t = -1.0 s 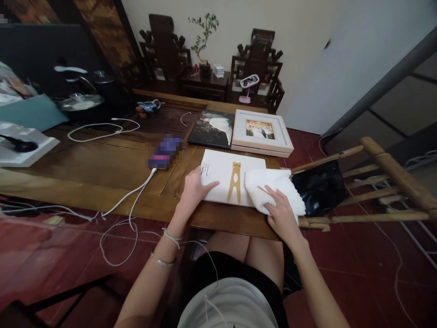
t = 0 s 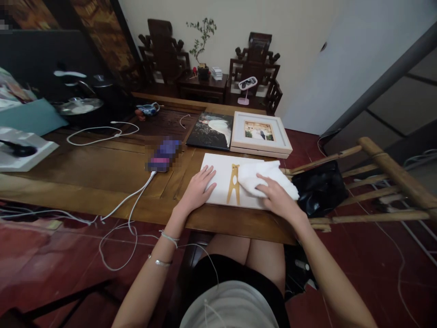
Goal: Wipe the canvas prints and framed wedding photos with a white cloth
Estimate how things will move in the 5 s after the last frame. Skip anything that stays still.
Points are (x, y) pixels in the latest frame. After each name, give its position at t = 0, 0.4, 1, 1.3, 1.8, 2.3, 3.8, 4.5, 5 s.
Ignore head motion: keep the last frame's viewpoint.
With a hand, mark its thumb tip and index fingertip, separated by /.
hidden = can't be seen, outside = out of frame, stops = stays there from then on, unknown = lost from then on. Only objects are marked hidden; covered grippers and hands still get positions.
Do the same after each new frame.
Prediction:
white cloth: (268, 179) (263, 162) (271, 188) (262, 161) (273, 206) (264, 167) (268, 194) (254, 201) (247, 172)
right hand: (269, 198)/(253, 189) (265, 172)/(251, 168) (276, 204)/(258, 201) (264, 174)/(251, 169) (281, 228)/(258, 226) (263, 181)/(248, 174) (275, 214)/(253, 210) (255, 224)/(239, 225) (239, 189)/(229, 187)

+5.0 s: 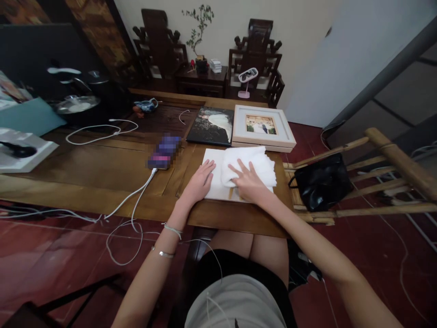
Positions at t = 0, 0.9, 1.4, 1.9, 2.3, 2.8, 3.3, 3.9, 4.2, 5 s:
white cloth: (249, 168) (244, 186) (242, 162) (242, 184) (231, 166) (244, 172) (231, 152) (274, 199) (270, 179) (273, 199)
left hand: (212, 175)/(218, 165) (211, 174)/(216, 163) (211, 174)/(216, 164) (211, 174)/(216, 163) (205, 166)/(207, 152) (214, 173)/(217, 165) stops
right hand: (241, 185)/(231, 183) (230, 206)/(223, 203) (231, 175)/(224, 171) (240, 202)/(225, 200) (218, 183)/(213, 179) (241, 186)/(228, 185) (224, 156)/(216, 155) (281, 221)/(259, 218) (273, 197)/(256, 193) (282, 223)/(263, 221)

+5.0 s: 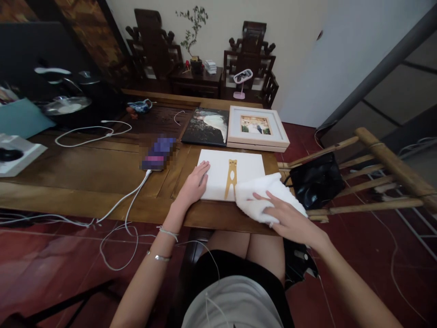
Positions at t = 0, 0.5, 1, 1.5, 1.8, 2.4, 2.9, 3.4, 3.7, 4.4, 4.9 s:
white cloth: (268, 198) (262, 166) (268, 180) (262, 164) (272, 200) (248, 168) (246, 182) (241, 177) (242, 194) (238, 190) (238, 162)
right hand: (277, 222)/(259, 220) (255, 182)/(248, 177) (265, 193)/(256, 193) (254, 171)/(248, 170) (273, 218)/(259, 215) (238, 182)/(227, 176) (252, 200)/(235, 196) (233, 193)/(223, 191) (236, 216)/(221, 211) (226, 212)/(218, 208) (228, 174)/(219, 169)

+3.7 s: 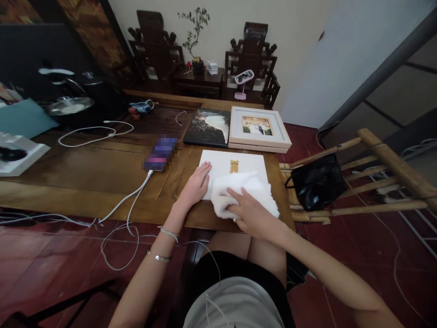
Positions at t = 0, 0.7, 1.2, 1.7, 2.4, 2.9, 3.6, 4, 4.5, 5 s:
white cloth: (243, 195) (239, 191) (239, 163) (238, 197) (220, 186) (236, 160) (262, 164) (268, 195) (261, 160) (270, 200)
left hand: (209, 176)/(214, 167) (209, 176)/(214, 167) (209, 176)/(214, 167) (208, 175)/(214, 166) (187, 163)/(197, 154) (210, 176)/(215, 166) stops
right hand: (237, 217)/(222, 212) (227, 213)/(219, 209) (229, 175)/(221, 169) (226, 222)/(217, 216) (212, 208)/(204, 205) (221, 167)/(218, 165) (252, 162)/(250, 166) (265, 209)/(261, 212) (252, 158)/(249, 160) (266, 217)/(263, 217)

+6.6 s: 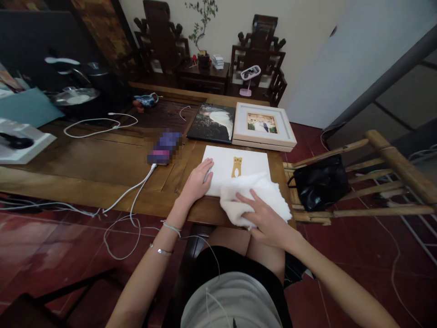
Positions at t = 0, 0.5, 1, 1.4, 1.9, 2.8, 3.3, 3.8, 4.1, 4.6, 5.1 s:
white cloth: (253, 199) (254, 159) (246, 187) (245, 162) (243, 175) (246, 167) (225, 181) (238, 157) (224, 153) (268, 165) (268, 177)
left hand: (212, 173)/(217, 164) (212, 173)/(217, 164) (212, 173)/(216, 163) (212, 173)/(217, 163) (210, 172)/(216, 164) (211, 172)/(216, 163) (194, 159)/(204, 153) (212, 173)/(216, 163) stops
right hand: (253, 224)/(237, 220) (241, 166)/(234, 164) (242, 206)/(227, 201) (233, 175)/(226, 169) (237, 191)/(225, 186) (235, 180)/(227, 173) (215, 206)/(207, 200) (223, 163)/(220, 161) (209, 152)/(209, 157) (258, 170)/(255, 171) (259, 191)/(253, 189)

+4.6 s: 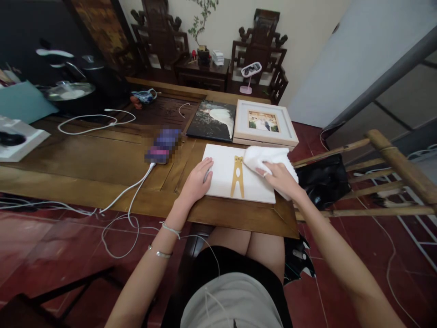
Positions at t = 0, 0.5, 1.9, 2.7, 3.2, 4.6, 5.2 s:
white cloth: (270, 165) (270, 177) (269, 167) (266, 158) (275, 199) (260, 164) (249, 172)
right hand: (260, 169)/(256, 171) (260, 191)/(254, 188) (257, 173)/(252, 171) (255, 157)/(250, 159) (268, 219)/(260, 219) (242, 165)/(236, 164) (244, 187)/(232, 186)

